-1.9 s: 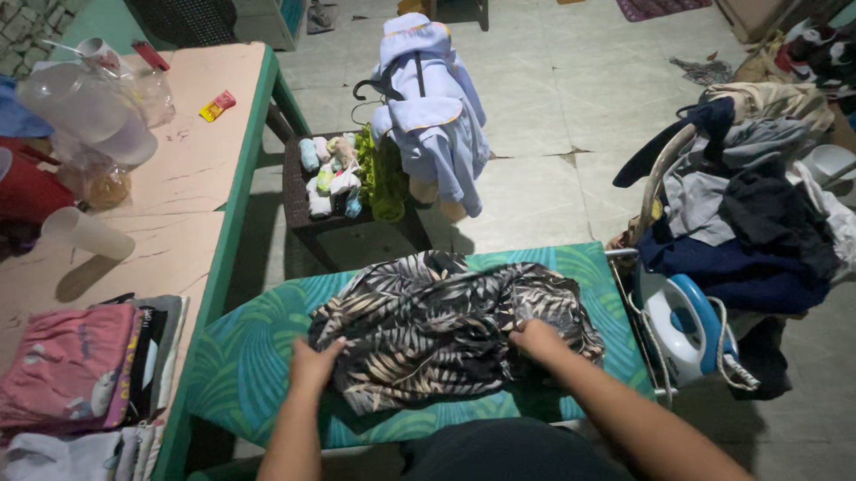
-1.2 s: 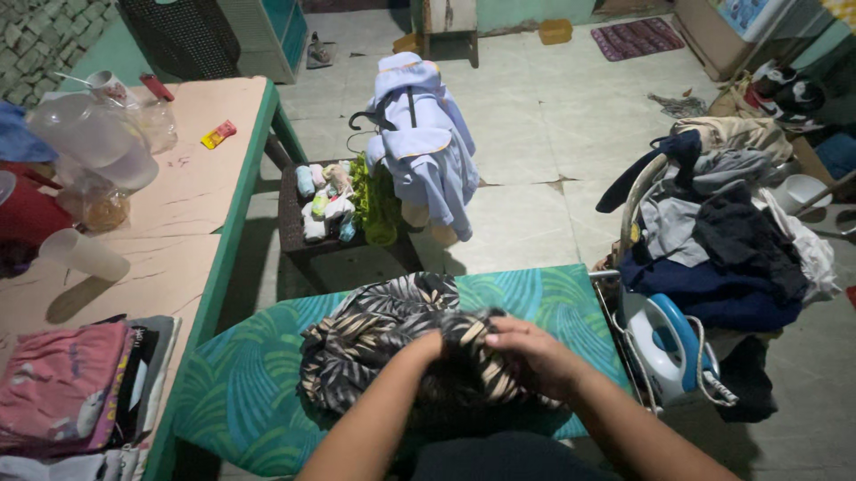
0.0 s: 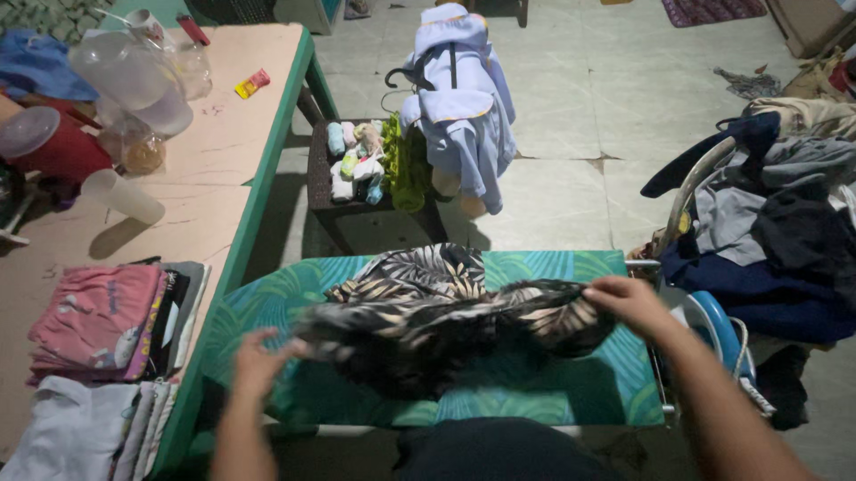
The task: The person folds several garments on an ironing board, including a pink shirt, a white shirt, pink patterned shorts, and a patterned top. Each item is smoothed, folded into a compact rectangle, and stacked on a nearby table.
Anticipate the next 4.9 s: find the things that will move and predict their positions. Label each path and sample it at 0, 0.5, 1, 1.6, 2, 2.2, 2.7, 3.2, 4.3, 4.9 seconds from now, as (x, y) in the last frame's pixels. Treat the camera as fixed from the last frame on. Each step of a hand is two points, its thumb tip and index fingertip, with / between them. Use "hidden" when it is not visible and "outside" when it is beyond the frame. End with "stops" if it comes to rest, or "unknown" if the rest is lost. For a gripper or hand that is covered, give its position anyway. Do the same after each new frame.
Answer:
black leaf-patterned top: (435, 325) (443, 326) (446, 327) (445, 325) (465, 175) (508, 84) (542, 152) (535, 134) (421, 324) (415, 349)
left hand: (298, 347)/(274, 333) (407, 322)/(408, 309) (411, 297)/(405, 288) (395, 291)/(394, 277) (371, 87)/(375, 63) outside (410, 43)/(410, 34) (425, 26)/(429, 17) (231, 262)/(230, 242) (297, 290)/(283, 307)
right hand: (594, 296)/(590, 293) (584, 323)/(589, 315) (584, 316)/(585, 311) (588, 305)/(588, 303) (750, 63)/(738, 63) outside (753, 72)/(751, 62) (794, 79)/(800, 66) (362, 383)/(353, 351) (573, 304)/(580, 303)

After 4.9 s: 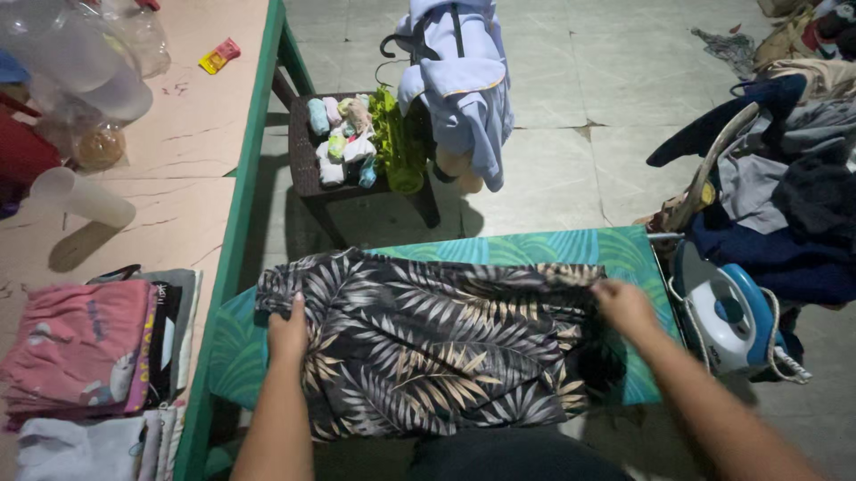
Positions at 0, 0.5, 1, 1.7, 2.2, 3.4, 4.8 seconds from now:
black leaf-patterned top: (435, 347) (441, 313) (428, 323) (437, 315) (459, 244) (479, 308) (481, 319)
left hand: (299, 296)/(283, 314) (265, 253)/(257, 258) (292, 356)/(257, 371) (304, 428)/(304, 418) (204, 273)/(207, 272) (368, 429)/(360, 423) (370, 393)/(360, 389)
right hand: (595, 288)/(601, 285) (635, 145)/(639, 139) (583, 350)/(600, 342) (634, 375)/(627, 377) (749, 180)/(736, 194) (682, 388)/(675, 389) (528, 419)/(520, 403)

